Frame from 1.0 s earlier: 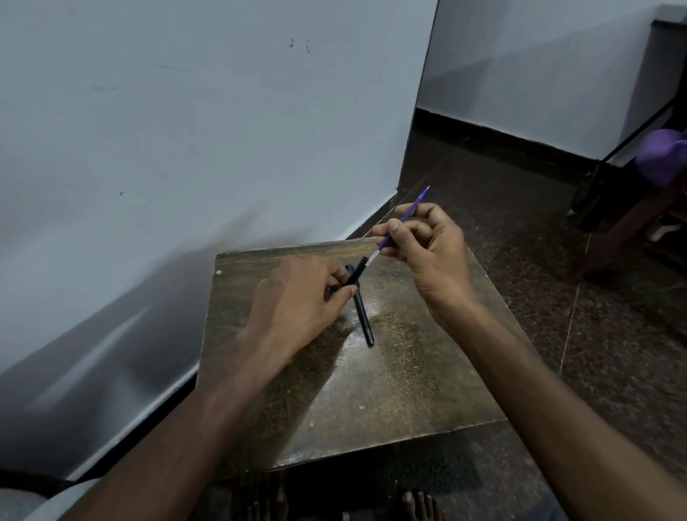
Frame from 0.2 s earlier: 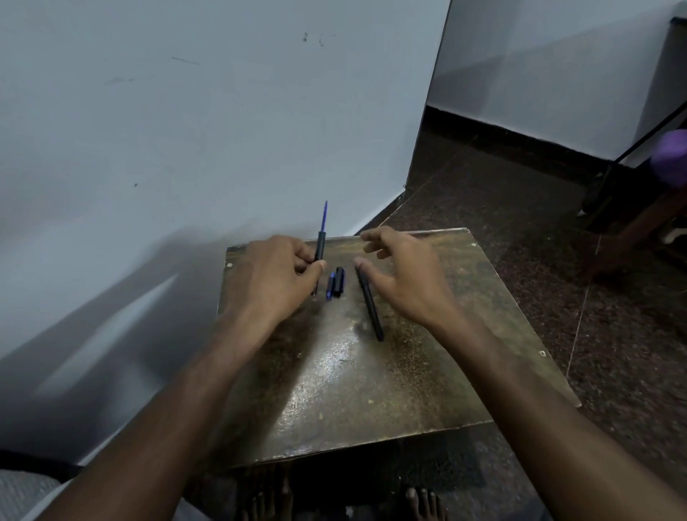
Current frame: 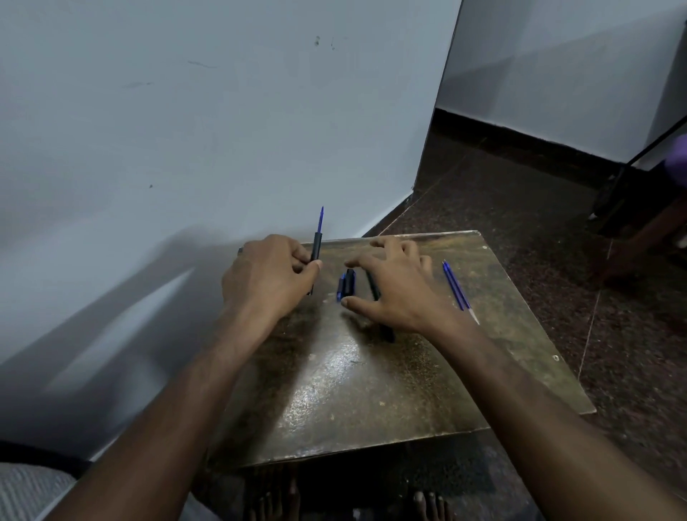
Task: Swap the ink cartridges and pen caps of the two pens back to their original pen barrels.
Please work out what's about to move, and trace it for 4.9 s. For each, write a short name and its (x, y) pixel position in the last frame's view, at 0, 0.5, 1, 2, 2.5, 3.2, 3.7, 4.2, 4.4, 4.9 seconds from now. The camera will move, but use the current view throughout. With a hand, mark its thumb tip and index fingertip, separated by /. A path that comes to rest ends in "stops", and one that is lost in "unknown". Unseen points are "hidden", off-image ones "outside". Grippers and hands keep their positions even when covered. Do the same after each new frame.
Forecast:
black pen barrel: (315, 259) (318, 257) (361, 285) (364, 283) (371, 281) (369, 278) (371, 284) stops
blue ink cartridge: (320, 224) (326, 228) (379, 256) (381, 261) hidden hidden hidden hidden hidden hidden
pen grip section with blue tip: (340, 288) (334, 273) (411, 223) (396, 237) (387, 240) (385, 242) (382, 242) (384, 247) (390, 248) (384, 248)
left hand: (319, 260)/(305, 269) (320, 263)/(309, 266) (364, 286)/(354, 280) (367, 283)/(358, 281) (371, 284)/(375, 277) (368, 280)/(371, 289) (374, 284)/(373, 287) stops
right hand: (339, 301)/(346, 263) (325, 287)/(336, 256) (396, 239)/(415, 210) (394, 236)/(403, 220) (388, 242)/(382, 237) (383, 245)/(379, 240) (387, 235)/(382, 244) (384, 232)/(375, 244) (381, 235)/(389, 248) (387, 234)/(371, 237)

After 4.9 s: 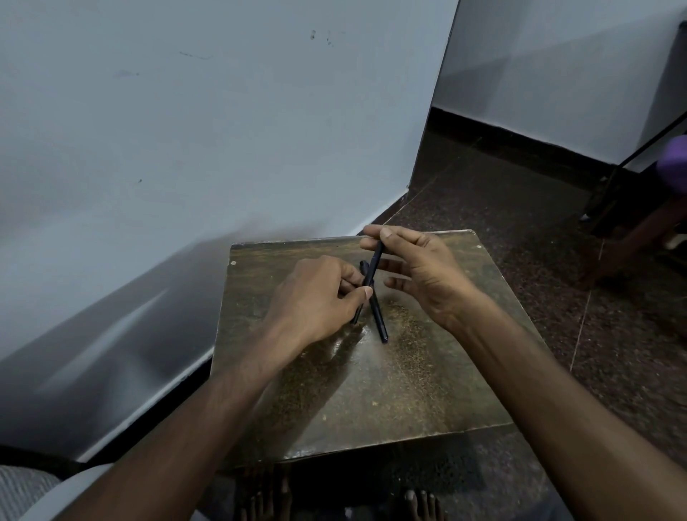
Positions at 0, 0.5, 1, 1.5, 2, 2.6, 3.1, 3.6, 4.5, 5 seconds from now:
black pen barrel: (365, 285) (359, 284) (318, 278) (344, 288) (356, 288) (354, 290) (366, 294) (349, 301) (360, 306) (360, 306)
pen grip section with blue tip: (379, 246) (369, 247) (327, 240) (360, 253) (372, 258) hidden hidden hidden hidden hidden
dark pen cap with blue trim: hidden hidden (343, 280) (391, 224) (389, 228) (368, 261) (357, 248) (348, 271) stops
left hand: (370, 288)/(368, 291) (366, 288)/(359, 294) (328, 277)/(315, 291) (353, 293)/(341, 297) (361, 296)/(351, 295) (364, 286)/(351, 311) (376, 290)/(368, 297) (358, 295)/(344, 293) (348, 292)/(340, 303) (348, 289)/(338, 296)
right hand: (381, 232)/(366, 235) (364, 230)/(366, 242) (335, 295)/(349, 264) (377, 240)/(399, 215) (375, 243)/(396, 216) (366, 245)/(382, 250) (355, 246)/(358, 238) (363, 292)/(374, 280) (433, 269)/(437, 270) (449, 287)/(455, 291)

